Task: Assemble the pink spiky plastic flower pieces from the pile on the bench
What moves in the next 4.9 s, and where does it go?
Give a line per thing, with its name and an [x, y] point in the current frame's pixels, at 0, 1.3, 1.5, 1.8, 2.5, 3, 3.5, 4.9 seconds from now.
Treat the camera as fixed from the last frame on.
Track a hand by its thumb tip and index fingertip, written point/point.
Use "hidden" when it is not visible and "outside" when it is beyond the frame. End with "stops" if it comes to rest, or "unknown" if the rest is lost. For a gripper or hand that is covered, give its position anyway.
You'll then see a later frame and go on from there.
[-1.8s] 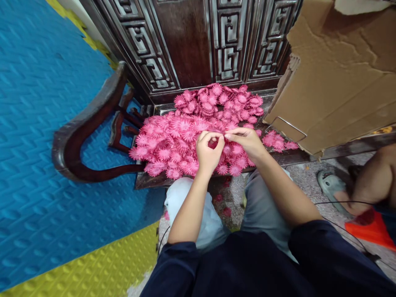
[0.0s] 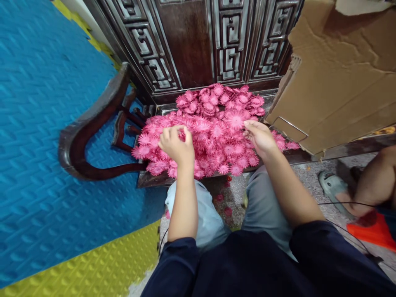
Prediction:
stack of pink spiky flower pieces: [236, 121] [224, 133] [223, 133] [223, 133] [224, 132] [228, 127] [223, 131] [222, 130]
left hand: [185, 129]/[184, 131] [223, 136]/[223, 133] [222, 136]/[223, 135] [220, 135]/[221, 137] [221, 134]/[222, 134] [210, 130]/[211, 134] [195, 128]/[194, 126] [197, 129]/[197, 133]
right hand: [243, 122]/[244, 124] [227, 137]/[225, 134] [225, 138]/[224, 135] [224, 140]/[224, 134] [226, 133]/[227, 133] [235, 126]/[236, 128] [233, 129]/[235, 131] [231, 128]/[233, 130]

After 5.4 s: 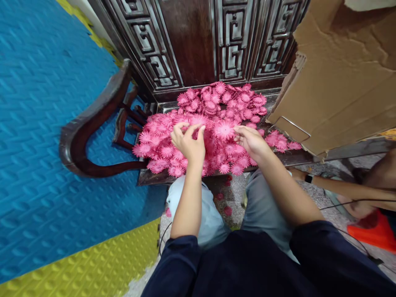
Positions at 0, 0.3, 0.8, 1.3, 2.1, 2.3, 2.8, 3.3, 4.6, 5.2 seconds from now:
left hand: [203, 126]/[200, 126] [214, 130]/[211, 128] [229, 135]/[226, 134] [227, 134]/[225, 133] [218, 132]/[218, 136] [200, 127]/[201, 131] [217, 131]/[214, 130] [226, 134]/[226, 134] [220, 136]/[225, 137] [220, 136]/[224, 136]
right hand: [235, 128]/[236, 130] [234, 130]/[234, 129] [232, 135]/[230, 134] [231, 137]/[230, 133] [231, 133]/[231, 133] [237, 127]/[238, 128] [232, 130]/[232, 131] [229, 136]/[228, 133] stops

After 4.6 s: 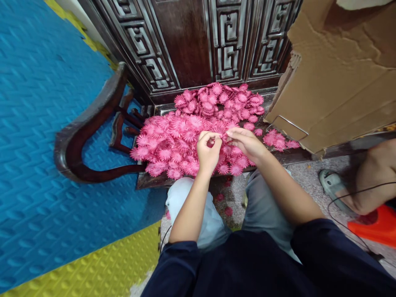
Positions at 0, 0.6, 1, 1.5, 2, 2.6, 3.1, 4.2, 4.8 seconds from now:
stack of pink spiky flower pieces: [224, 134] [224, 133] [225, 134] [227, 133] [226, 134] [241, 122] [230, 128] [224, 129] [225, 133]
left hand: [218, 137]/[222, 138] [218, 137]/[222, 137] [221, 138]/[223, 138] [224, 136]/[224, 137] [225, 135]/[223, 138] [194, 127]/[192, 130] [212, 134]/[208, 130] [186, 130]/[186, 130] [226, 137]/[223, 135]
right hand: [228, 134]/[227, 135] [227, 134]/[228, 133] [228, 133]/[228, 133] [230, 131]/[230, 132] [228, 133]/[229, 133] [247, 121]/[250, 124] [235, 129]/[238, 131] [230, 130]/[233, 132] [226, 135]/[225, 134]

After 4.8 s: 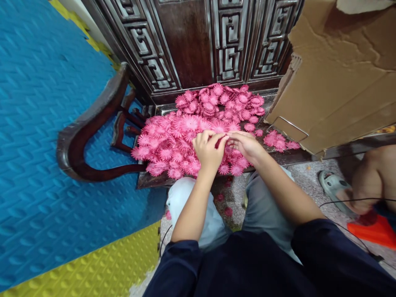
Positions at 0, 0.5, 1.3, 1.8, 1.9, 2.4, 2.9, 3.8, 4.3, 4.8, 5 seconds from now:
stack of pink spiky flower pieces: [226, 133] [226, 133] [225, 138] [224, 140] [224, 139] [225, 135] [225, 133] [232, 123] [223, 131] [226, 132] [227, 133]
left hand: [227, 137]/[224, 135] [226, 137]/[223, 134] [224, 139]/[222, 141] [222, 139]/[221, 142] [220, 138]/[220, 142] [226, 137]/[224, 139] [222, 137]/[224, 138] [209, 131]/[209, 136] [210, 132]/[202, 128] [226, 136]/[222, 134] [227, 137]/[224, 135]
right hand: [227, 135]/[227, 135] [227, 136]/[226, 134] [226, 141]/[225, 138] [226, 142]/[225, 139] [226, 141]/[225, 139] [228, 136]/[226, 135] [229, 134]/[229, 135] [236, 128]/[239, 129] [230, 132]/[233, 134] [228, 136]/[226, 135] [228, 136]/[226, 135]

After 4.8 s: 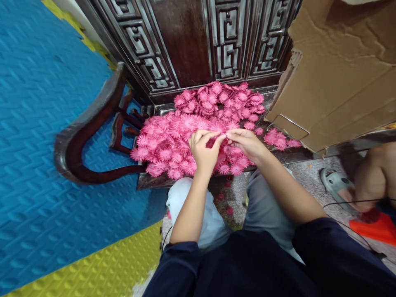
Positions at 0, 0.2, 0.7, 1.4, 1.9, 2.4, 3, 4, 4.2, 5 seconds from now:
stack of pink spiky flower pieces: [225, 132] [225, 133] [223, 131] [222, 131] [226, 133] [231, 121] [224, 130] [224, 134] [224, 134] [226, 129]
left hand: [224, 136]/[220, 133] [226, 136]/[223, 135] [207, 130]/[210, 135] [212, 132]/[208, 130] [224, 135]/[222, 137] [189, 128]/[191, 131] [225, 135]/[222, 134] [223, 137]/[223, 137] [221, 136]/[221, 138] [183, 127]/[182, 127]
right hand: [227, 136]/[224, 135] [227, 136]/[224, 135] [228, 135]/[230, 136] [228, 133]/[229, 133] [226, 136]/[225, 136] [235, 127]/[237, 127] [228, 133]/[227, 133] [226, 139]/[225, 137] [225, 138]/[224, 137] [232, 131]/[233, 131]

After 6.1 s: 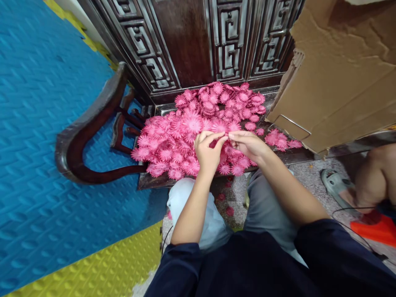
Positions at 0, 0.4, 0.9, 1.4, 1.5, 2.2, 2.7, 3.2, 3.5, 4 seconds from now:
stack of pink spiky flower pieces: [226, 134] [227, 134] [226, 134] [227, 129] [230, 125] [227, 130] stops
pink spiky flower piece: hidden hidden hidden [212, 128] [195, 121] hidden hidden hidden hidden hidden
left hand: [226, 137]/[225, 134] [226, 137]/[225, 136] [222, 136]/[224, 137] [201, 131]/[204, 132] [191, 129]/[194, 127] [227, 136]/[225, 134] [224, 136]/[225, 137] [222, 134]/[225, 136] [227, 136]/[226, 135] [221, 135]/[225, 135]
right hand: [229, 137]/[228, 136] [229, 138]/[227, 137] [229, 137]/[227, 136] [232, 131]/[235, 133] [234, 128]/[237, 130] [230, 133]/[230, 134] stops

